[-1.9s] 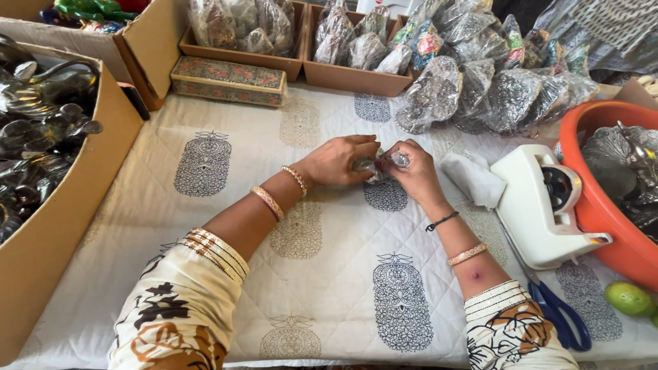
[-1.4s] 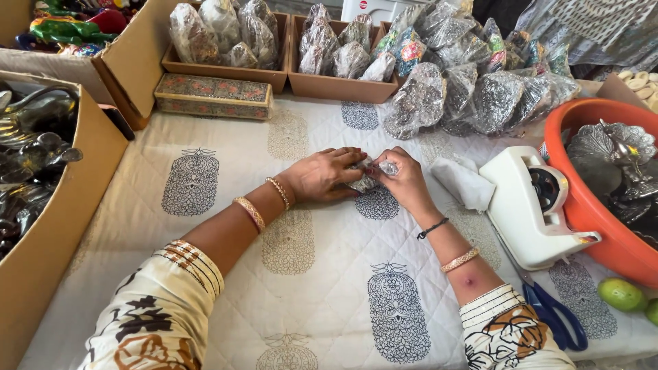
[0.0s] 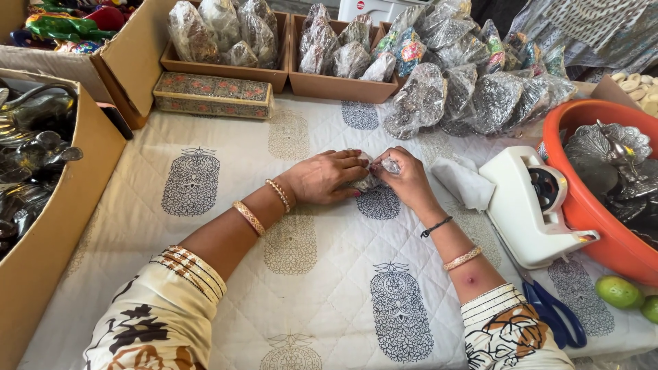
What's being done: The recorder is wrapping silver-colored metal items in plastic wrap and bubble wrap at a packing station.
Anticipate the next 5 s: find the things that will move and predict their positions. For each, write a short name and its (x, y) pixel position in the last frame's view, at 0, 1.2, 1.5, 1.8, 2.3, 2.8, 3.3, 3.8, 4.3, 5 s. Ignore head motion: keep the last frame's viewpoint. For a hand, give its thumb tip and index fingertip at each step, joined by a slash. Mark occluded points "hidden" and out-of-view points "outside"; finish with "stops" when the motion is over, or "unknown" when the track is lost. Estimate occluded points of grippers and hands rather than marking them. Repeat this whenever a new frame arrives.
strip of clear tape: hidden hidden hidden hidden hidden (583, 238) (574, 256) (555, 265) (403, 199) hidden
right hand: (374, 168)/(378, 164) (401, 153)/(407, 150) (465, 145)/(467, 145) (570, 200)/(577, 201) (575, 235)/(581, 231) (596, 238)/(600, 237) (576, 257)/(579, 254) (555, 270)/(563, 269) (405, 199)/(412, 198) (371, 177)/(382, 164)

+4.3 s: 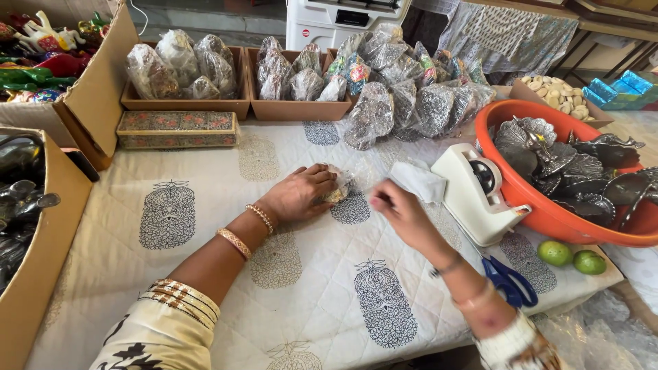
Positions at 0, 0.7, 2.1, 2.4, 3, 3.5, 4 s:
left hand: (332, 207)/(336, 184) (330, 205)/(333, 182) (330, 194)/(335, 177) stops
right hand: (373, 201)/(378, 199) (339, 187)/(347, 173) (342, 198)/(344, 169) (346, 188)/(352, 164) (344, 182)/(348, 175) (344, 183)/(349, 176) (346, 177)/(351, 175)

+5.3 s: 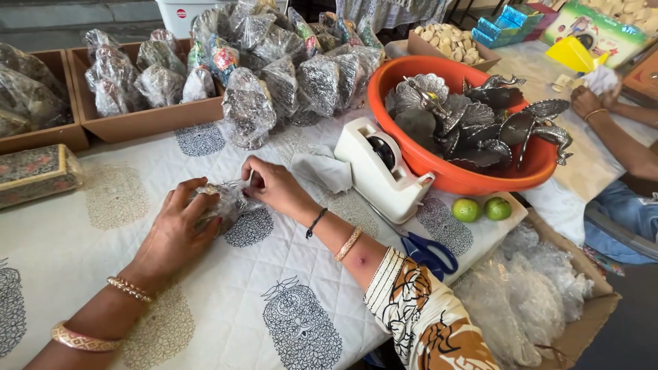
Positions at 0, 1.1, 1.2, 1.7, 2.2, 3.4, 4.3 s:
strip of clear tape: hidden hidden hidden hidden hidden (427, 177) (417, 209)
right hand: (245, 192)/(247, 178) (236, 205)/(237, 193) (236, 207)/(237, 192) (238, 203)/(238, 186) (347, 167)/(354, 156) (439, 181)/(436, 175) (422, 206)/(423, 205)

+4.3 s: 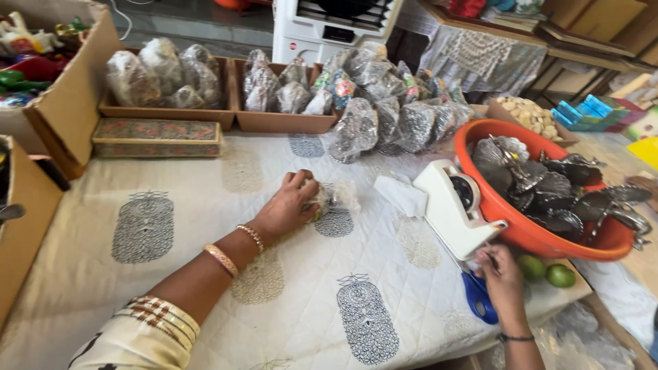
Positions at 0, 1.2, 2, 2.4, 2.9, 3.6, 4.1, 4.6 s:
left hand: (318, 209)/(317, 194) (318, 211)/(319, 191) (319, 206)/(319, 187) (317, 195)/(319, 189) (324, 212)/(327, 185) (323, 208)/(327, 185) (338, 210)/(329, 178) (341, 211)/(333, 191)
right hand: (485, 253)/(485, 253) (324, 199)/(331, 194) (326, 202)/(332, 185) (326, 204)/(331, 185) (340, 196)/(343, 179) (343, 201)/(340, 189) (352, 190)/(348, 177) (353, 192)/(352, 166)

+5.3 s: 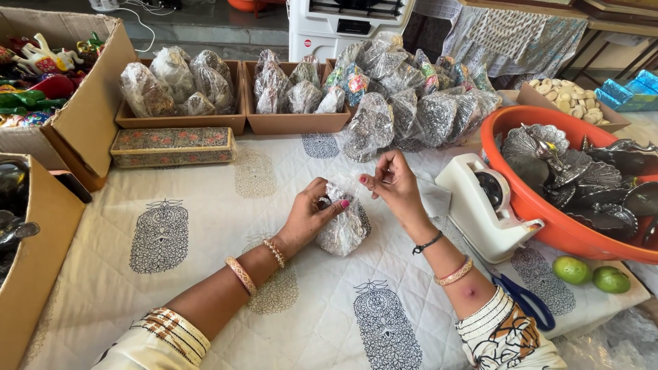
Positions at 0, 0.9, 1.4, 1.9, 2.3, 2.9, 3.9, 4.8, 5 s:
small metal item in clear plastic wrap: (340, 221) (342, 220) (342, 226) (343, 228) (348, 227) (347, 229) stops
left hand: (347, 206)/(340, 200) (340, 200)/(336, 189) (338, 205)/(337, 186) (341, 211)/(343, 182) (356, 223)/(353, 181) (355, 219)/(348, 180) (358, 223)/(361, 202) (349, 212)/(352, 198) (352, 212)/(349, 196)
right hand: (361, 184)/(376, 168) (352, 190)/(357, 173) (345, 198)/(353, 180) (346, 207)/(351, 183) (356, 196)/(361, 174) (357, 195)/(358, 181) (359, 195)/(350, 188) (367, 198)/(360, 184) (364, 199)/(360, 177)

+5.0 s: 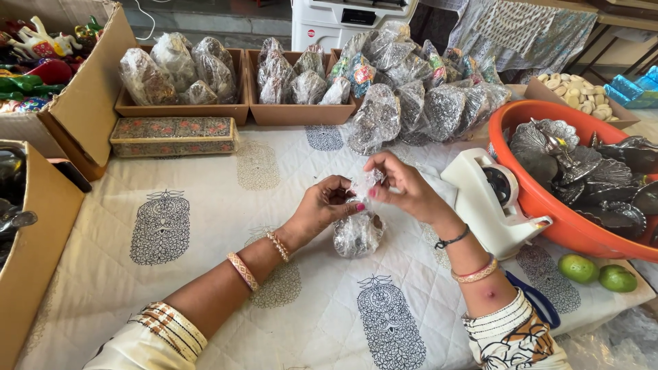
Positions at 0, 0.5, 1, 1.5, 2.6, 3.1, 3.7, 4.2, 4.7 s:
right hand: (371, 195)/(366, 172) (364, 197)/(358, 169) (364, 197)/(359, 168) (361, 213)/(354, 183) (365, 203)/(364, 196) (363, 205)/(365, 179) (362, 193)/(359, 184) (360, 199)/(358, 192) (357, 202)/(359, 192)

